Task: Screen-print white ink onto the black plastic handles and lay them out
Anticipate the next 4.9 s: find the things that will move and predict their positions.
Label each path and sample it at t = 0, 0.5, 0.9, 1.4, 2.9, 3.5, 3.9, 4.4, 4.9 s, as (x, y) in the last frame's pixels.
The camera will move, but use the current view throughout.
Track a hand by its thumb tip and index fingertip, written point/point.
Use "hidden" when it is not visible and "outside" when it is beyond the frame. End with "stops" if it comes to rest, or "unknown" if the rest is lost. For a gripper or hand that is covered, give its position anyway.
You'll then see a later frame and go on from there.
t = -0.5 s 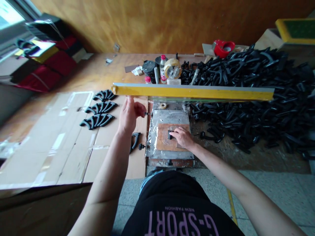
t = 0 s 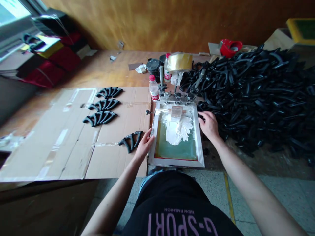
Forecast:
hinged screen-printing frame with yellow edge: (176, 134) (175, 133) (175, 133) (190, 109) (197, 95) (176, 133) (175, 134) (177, 135) (195, 98)
small ink squeegee: (176, 113) (180, 142) (179, 140) (178, 92) (178, 92) (177, 114) (180, 141) (176, 122) (179, 82)
left hand: (154, 136)/(152, 130) (155, 137)/(155, 133) (156, 137)/(154, 133) (136, 98)/(149, 99) (138, 93)/(151, 104) (156, 139)/(152, 132) (156, 139)/(154, 135) (154, 137)/(152, 132) (139, 101)/(149, 100)
right hand: (196, 119)/(195, 113) (182, 139)/(180, 142) (177, 139)/(175, 138) (198, 113)/(199, 113) (181, 136)/(173, 132) (179, 117)/(179, 108) (180, 139)/(179, 142) (174, 126)/(171, 119) (186, 129)/(189, 129)

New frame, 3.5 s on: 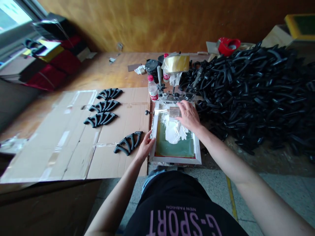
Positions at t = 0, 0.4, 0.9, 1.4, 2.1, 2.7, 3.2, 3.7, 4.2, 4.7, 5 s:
hinged screen-printing frame with yellow edge: (175, 132) (174, 133) (176, 134) (192, 96) (189, 94) (189, 94) (176, 133) (175, 133) (175, 133) (192, 98) (190, 96)
small ink squeegee: (175, 113) (179, 140) (174, 121) (177, 81) (177, 81) (177, 81) (177, 81) (179, 141) (177, 129) (178, 84) (178, 84)
black plastic handle: hidden hidden hidden (177, 132) (118, 157) stops
black plastic handle: hidden hidden hidden hidden (215, 126) (175, 134) hidden hidden hidden (178, 133) (177, 131)
left hand: (156, 139)/(152, 132) (155, 138)/(154, 134) (154, 136)/(151, 131) (137, 101)/(147, 99) (124, 152)/(127, 160) (130, 101)/(140, 104) (153, 138)/(150, 132) (155, 141)/(153, 136) (154, 139)/(152, 134) (130, 94)/(145, 94) (164, 127)/(168, 129)
right hand: (178, 117)/(178, 108) (179, 138)/(178, 141) (173, 125)/(170, 119) (185, 128)/(188, 128) (217, 132)/(214, 130) (181, 134)/(175, 132) (195, 116)/(194, 109) (182, 139)/(179, 141) (176, 132)/(171, 128) (195, 118)/(196, 118) (181, 134)/(183, 134)

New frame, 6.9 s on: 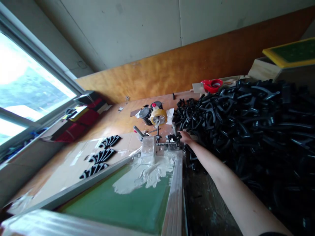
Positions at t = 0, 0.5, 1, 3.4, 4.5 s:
white wiping cloth: hidden hidden (187, 141) (174, 209) (168, 223)
clear bottle with red cap and label: (139, 136) (139, 136) (139, 136) (96, 177) (132, 229)

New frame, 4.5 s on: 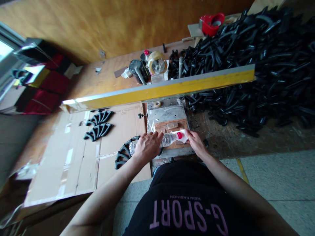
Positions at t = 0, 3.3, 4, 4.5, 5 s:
black plastic handle: (159, 144) (159, 144) (155, 148) (156, 146) (169, 136)
white wiping cloth: (183, 136) (180, 133) (156, 138) (158, 140) (194, 136)
clear bottle with red cap and label: (160, 141) (138, 97) stops
left hand: (158, 143)/(161, 138) (144, 118)/(143, 118) (158, 151)/(158, 149) (158, 151)/(159, 150) (172, 141)/(172, 138)
right hand: (185, 130)/(179, 132) (180, 131)/(179, 130) (161, 144)/(153, 142) (163, 146)/(155, 145) (194, 131)/(192, 129)

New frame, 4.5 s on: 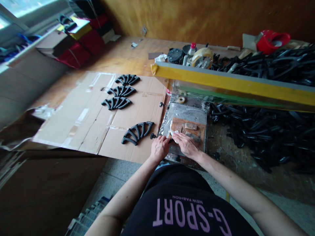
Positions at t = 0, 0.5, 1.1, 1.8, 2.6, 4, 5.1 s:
black plastic handle: (132, 134) (132, 134) (132, 134) (132, 134) (129, 136) (167, 142) hidden
black plastic handle: (169, 138) (188, 135) hidden hidden hidden hidden hidden
white wiping cloth: (174, 134) (217, 144) (190, 133) (176, 130) (176, 131) (176, 139) (193, 158)
left hand: (170, 143)/(170, 143) (189, 141)/(189, 137) (138, 142)/(139, 139) (135, 137)/(133, 138) (132, 138)/(130, 139) (164, 146)/(166, 145) (173, 127)/(174, 121)
right hand: (178, 141)/(169, 137) (221, 140)/(216, 137) (190, 129)/(192, 128) (173, 127)/(178, 125) (174, 128)/(178, 127) (179, 145)/(169, 139) (196, 154)/(191, 150)

